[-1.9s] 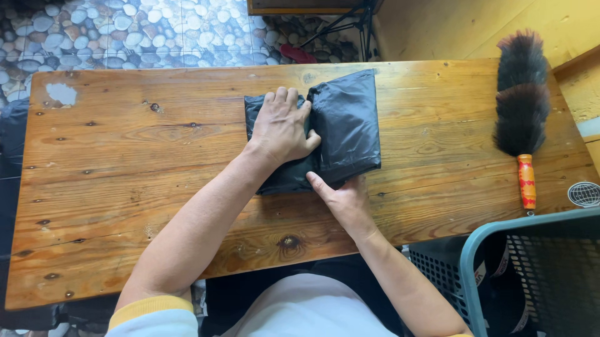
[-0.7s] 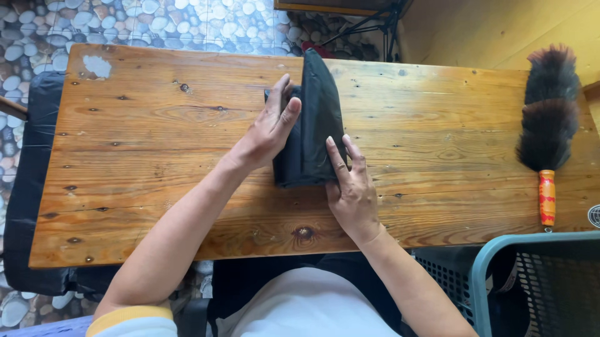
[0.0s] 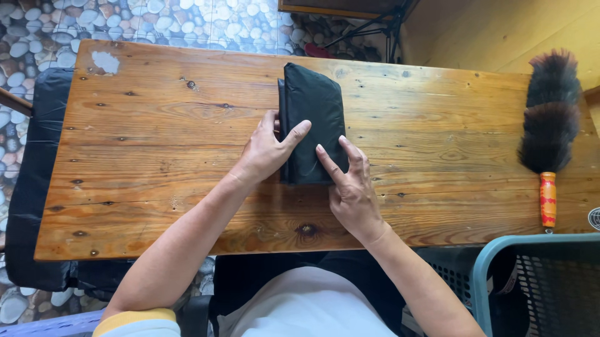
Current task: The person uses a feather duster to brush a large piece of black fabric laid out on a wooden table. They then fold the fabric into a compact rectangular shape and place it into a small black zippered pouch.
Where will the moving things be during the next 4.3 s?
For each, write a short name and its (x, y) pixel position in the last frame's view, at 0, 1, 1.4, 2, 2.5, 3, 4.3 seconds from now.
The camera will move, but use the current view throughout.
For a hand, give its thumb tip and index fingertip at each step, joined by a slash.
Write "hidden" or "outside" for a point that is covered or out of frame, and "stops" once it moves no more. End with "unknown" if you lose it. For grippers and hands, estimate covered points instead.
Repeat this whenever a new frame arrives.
folded black fabric: (312, 124) (335, 102) (333, 105) (333, 110) (328, 116) (324, 132) (337, 149)
left hand: (306, 122)/(286, 120) (311, 112)/(295, 100) (309, 124)/(291, 98) (314, 127)/(295, 101) (313, 129)/(294, 105) (312, 126)/(294, 116) (319, 125)/(306, 119)
right hand: (336, 182)/(316, 150) (352, 117)/(391, 79) (347, 125)/(384, 89) (357, 125)/(387, 97) (354, 125)/(375, 111) (367, 120)/(363, 129) (323, 111)/(331, 102)

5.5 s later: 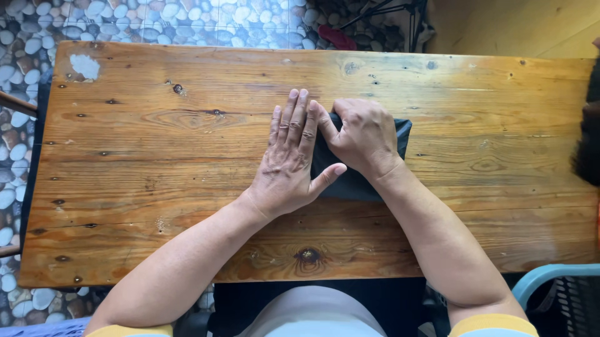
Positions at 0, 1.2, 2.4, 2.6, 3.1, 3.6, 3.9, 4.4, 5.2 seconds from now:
folded black fabric: (345, 164) (318, 113) (311, 115) (311, 115) (311, 114) (312, 115) (324, 127) (333, 153) (334, 156)
left hand: (347, 169)/(314, 103) (268, 91)/(266, 98) (263, 85)/(266, 102) (262, 86)/(265, 103) (263, 87)/(266, 100) (269, 90)/(268, 100) (290, 112)/(283, 110) (312, 128)/(304, 127) (294, 114)/(300, 130)
right hand: (318, 114)/(340, 121) (359, 77)/(357, 100) (345, 82)/(359, 100) (346, 82)/(359, 100) (348, 80)/(361, 100) (355, 84)/(373, 75) (317, 135)/(330, 86) (320, 135)/(325, 95) (314, 132)/(329, 113)

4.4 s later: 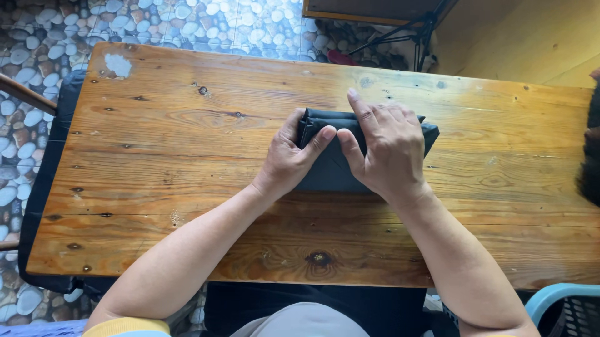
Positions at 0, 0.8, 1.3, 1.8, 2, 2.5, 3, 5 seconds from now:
left hand: (333, 130)/(323, 130) (317, 116)/(320, 133) (319, 115)/(322, 133) (314, 108)/(315, 130) (315, 108)/(315, 130) (338, 136)/(306, 91) (352, 148)/(320, 97) outside
right hand: (342, 135)/(347, 100) (335, 133)/(348, 118) (335, 129)/(348, 118) (333, 124)/(345, 117) (333, 124)/(345, 119) (333, 116)/(345, 117) (328, 116)/(343, 117) unknown

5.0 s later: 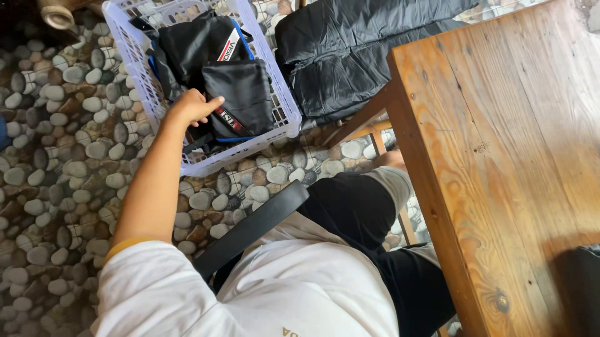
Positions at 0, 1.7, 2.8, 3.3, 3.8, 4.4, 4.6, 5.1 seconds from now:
black pouch with blue zipper: (238, 98) (418, 52) (564, 278) outside (592, 213) outside outside outside
left hand: (220, 101)/(206, 105) (381, 42)/(402, 3) (587, 261)/(599, 262) (592, 300)/outside outside outside outside outside

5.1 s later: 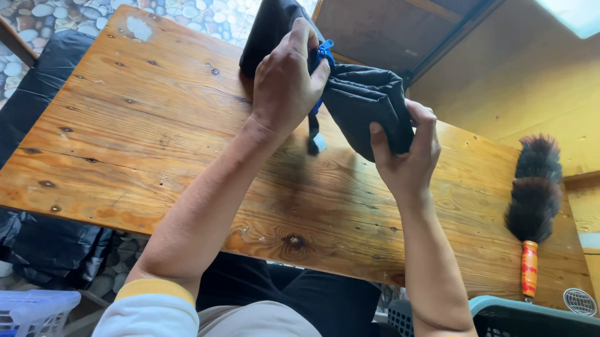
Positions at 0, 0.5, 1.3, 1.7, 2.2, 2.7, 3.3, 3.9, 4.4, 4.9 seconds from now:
folded black fabric: (366, 108) (370, 105) (367, 119) (379, 125) (398, 138) (356, 140) (342, 149) hidden hidden hidden
black pouch with blue zipper: (277, 49) (319, 31) (330, 34) (342, 37) (361, 42) (399, 44) (387, 57) (379, 107) (365, 124) (360, 123)
left hand: (325, 62)/(311, 49) (337, 58)/(331, 50) (363, 82)/(363, 68) (370, 91)/(375, 86) (405, 130)/(403, 119) (361, 109)/(352, 71) (345, 132)/(328, 86) (345, 153)/(337, 116) (340, 155)/(337, 109) (340, 150)/(332, 119)
right hand: (376, 124)/(404, 105) (376, 122)/(407, 105) (358, 124)/(376, 99) (366, 121)/(390, 94) (383, 124)/(411, 88) (385, 118)/(417, 103) (375, 139)/(394, 112) (366, 169)/(369, 130) (371, 167)/(371, 121) (368, 154)/(366, 138)

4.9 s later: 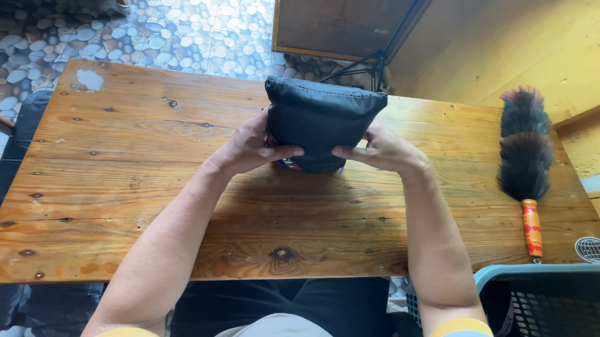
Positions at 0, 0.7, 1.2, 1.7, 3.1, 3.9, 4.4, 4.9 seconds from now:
black pouch with blue zipper: (321, 124) (319, 124) (318, 127) (320, 126) (275, 86) (318, 101) (331, 166) (323, 185)
left hand: (305, 155)/(292, 126) (303, 153)/(293, 124) (307, 141)/(297, 115) (306, 141)/(296, 114) (275, 98)/(257, 85) (259, 89)/(245, 87) (332, 173)/(324, 129) (328, 154)/(332, 135)
right hand: (336, 153)/(331, 137) (333, 143)/(331, 124) (325, 145)/(324, 122) (331, 145)/(329, 122) (308, 144)/(316, 111) (352, 107)/(368, 95) (339, 160)/(342, 132) (334, 160)/(327, 133)

